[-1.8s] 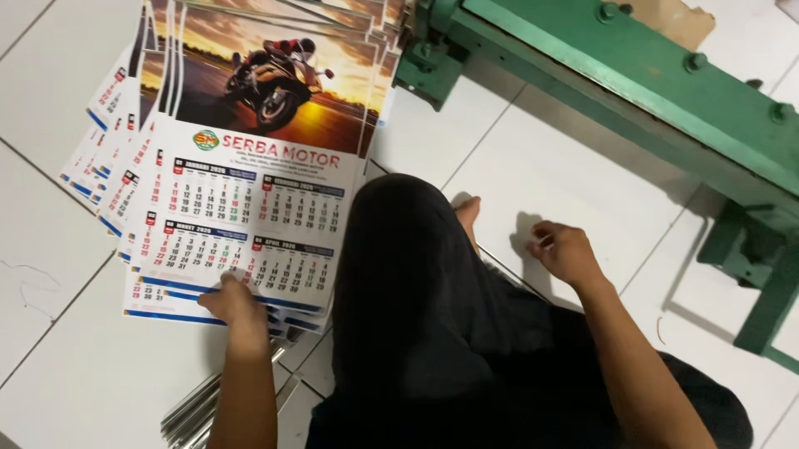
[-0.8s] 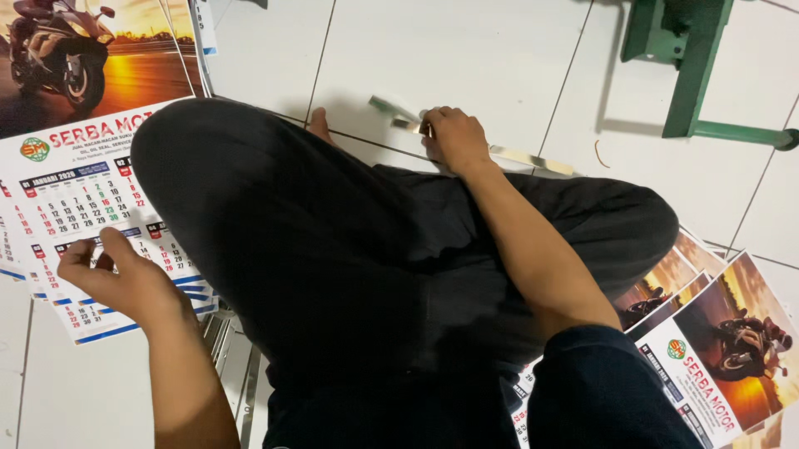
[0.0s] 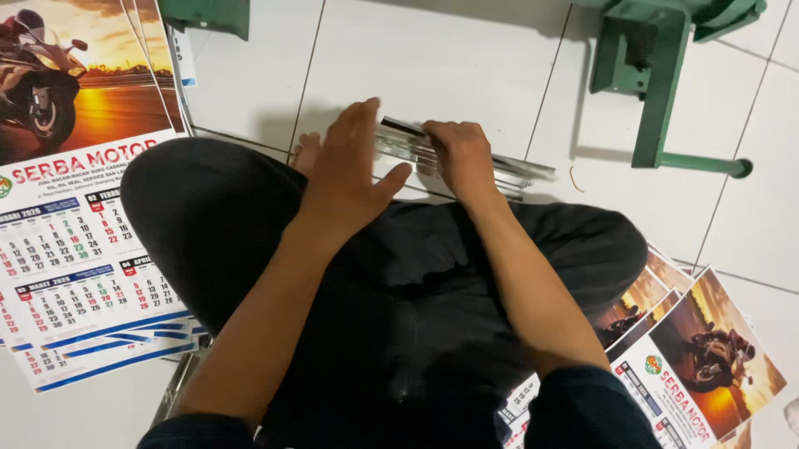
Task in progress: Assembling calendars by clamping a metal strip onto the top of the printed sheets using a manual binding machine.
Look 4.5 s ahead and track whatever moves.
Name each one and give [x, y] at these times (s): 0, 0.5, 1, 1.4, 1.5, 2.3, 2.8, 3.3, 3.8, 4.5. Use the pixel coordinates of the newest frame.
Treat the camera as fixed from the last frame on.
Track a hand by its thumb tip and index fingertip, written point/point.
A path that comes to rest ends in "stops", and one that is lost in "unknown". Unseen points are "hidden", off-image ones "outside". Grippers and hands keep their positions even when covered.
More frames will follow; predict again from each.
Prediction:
motorcycle calendar: [680, 384] [680, 384] [680, 384] [680, 384] [680, 384] [689, 398] [724, 387] [642, 311] [495, 174] [473, 9]
metal binding strip: [464, 147] [491, 38] outside outside outside hidden hidden hidden hidden hidden
left hand: [410, 173]/[376, 109] outside/[395, 19] outside outside [463, 40]/outside [656, 218]/[651, 156] [736, 412]/[710, 335] unknown
right hand: [434, 141]/[424, 134] [583, 76]/[630, 57] outside outside outside [608, 343]/[651, 365] [619, 426]/[622, 417] outside [710, 265]/[695, 214] [616, 22]/outside

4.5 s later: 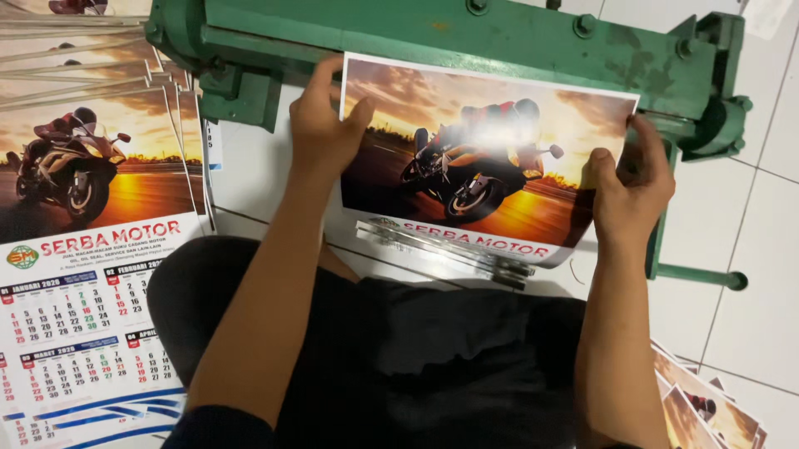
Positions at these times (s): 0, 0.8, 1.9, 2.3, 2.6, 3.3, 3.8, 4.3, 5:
motorcycle calendar: [474, 168] [471, 147] [476, 143] [474, 138] [477, 136] [483, 138] [467, 139] stops
left hand: [367, 111]/[347, 73] [375, 101]/[357, 66] [378, 95]/[364, 62] [379, 96]/[368, 60] [383, 95]/[370, 61] [380, 87]/[370, 64] [381, 87]/[367, 65] [382, 88]/[367, 64] [423, 71]/[397, 62]
right hand: [605, 162]/[637, 127] [588, 164]/[602, 133] [592, 158]/[605, 129] [594, 153]/[608, 121] [595, 150]/[609, 119] [586, 123]/[598, 106] [494, 97]/[518, 72] [498, 93]/[511, 80] [500, 91]/[514, 84]

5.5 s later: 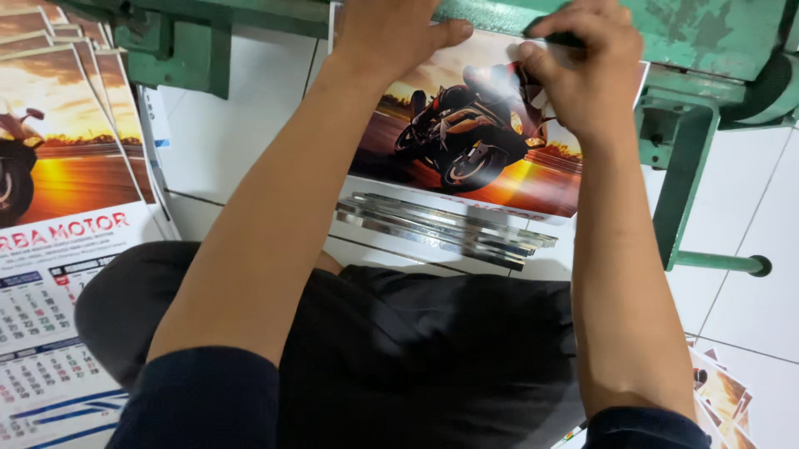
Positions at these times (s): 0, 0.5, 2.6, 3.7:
motorcycle calendar: [474, 125] [473, 128] [511, 55] [479, 70]
green binding machine lever: [674, 218] [674, 218] hidden [700, 223]
left hand: [466, 36]/[438, 1] [458, 32]/outside [484, 76]/outside [444, 119]/[457, 41]
right hand: [521, 54]/[535, 39] outside/[735, 290] unknown

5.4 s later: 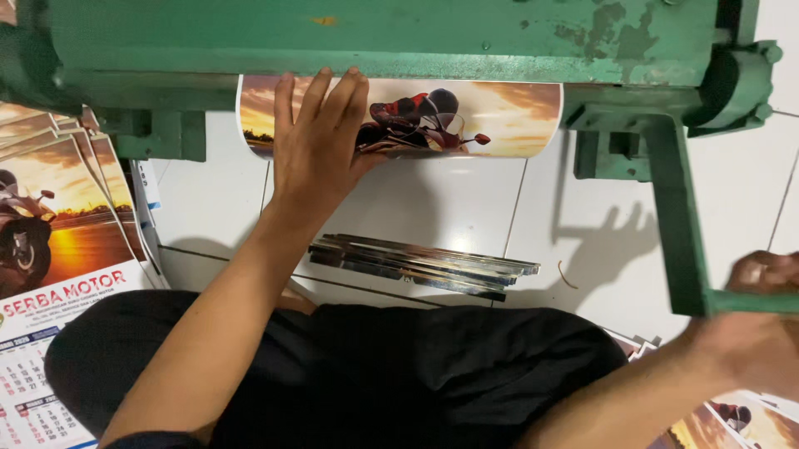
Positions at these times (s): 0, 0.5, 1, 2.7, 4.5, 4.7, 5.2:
motorcycle calendar: [402, 117] [407, 110] [401, 109] [397, 123] hidden outside [17, 301]
green binding machine lever: [683, 256] hidden hidden [757, 210] hidden hidden hidden
left hand: [383, 161]/[364, 89] [387, 159]/[371, 90] [388, 155]/[369, 84] [387, 156]/[344, 91] outside outside [9, 445]/outside

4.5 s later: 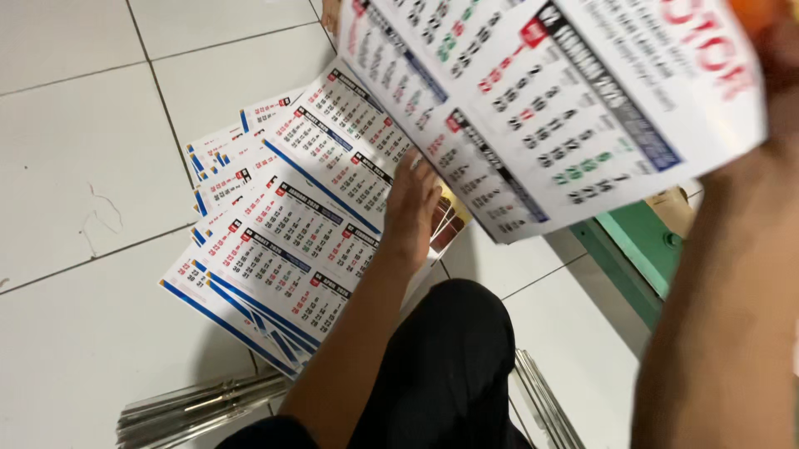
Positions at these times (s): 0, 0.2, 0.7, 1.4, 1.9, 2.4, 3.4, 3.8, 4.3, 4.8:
motorcycle calendar: hidden [424, 86] [362, 200] [442, 243] stops
metal binding strip: hidden hidden hidden outside outside outside outside [756, 414] outside outside
left hand: [418, 193]/[422, 162] [348, 183]/[353, 176] [297, 267]/[267, 276] [662, 443]/[647, 388] [570, 406]/[564, 402] [572, 411]/[580, 388] [630, 403]/[623, 373] [629, 284]/[625, 273] [682, 275]/[667, 266] [705, 301]/[682, 277]

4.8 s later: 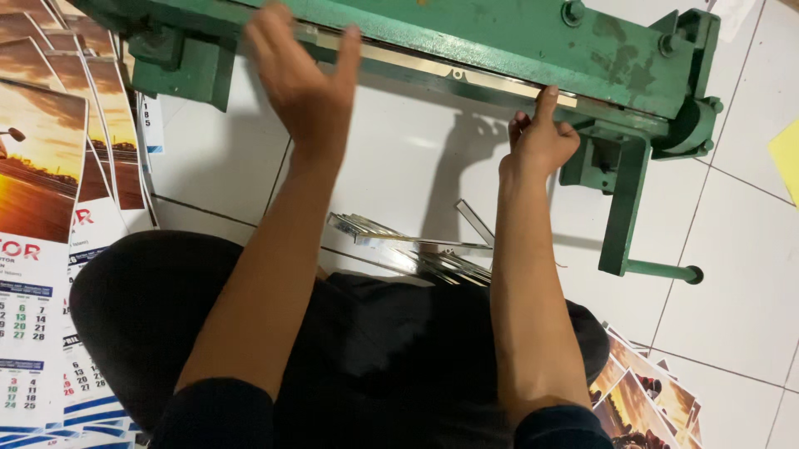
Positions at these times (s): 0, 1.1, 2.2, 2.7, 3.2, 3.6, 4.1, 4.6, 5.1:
motorcycle calendar: [630, 418] [630, 418] outside outside [487, 409] [440, 229] [423, 129] [441, 121] [452, 114]
metal binding strip: [456, 74] [503, 151] [503, 151] [503, 151] [503, 151] [503, 151] [503, 151] [503, 151] hidden
left hand: [363, 43]/[311, 34] [439, 284]/[410, 279] [570, 437]/[566, 358] outside [338, 436]/[379, 411] [329, 228]/[330, 204] [317, 77]/[301, 58] [322, 55]/[300, 17] [336, 35]/[317, 6]
right hand: [560, 95]/[562, 128] [417, 289]/[421, 289] outside outside outside/[656, 395] [560, 266]/[577, 249] [544, 128]/[557, 122] [564, 127]/[575, 122] [571, 128]/[585, 114]

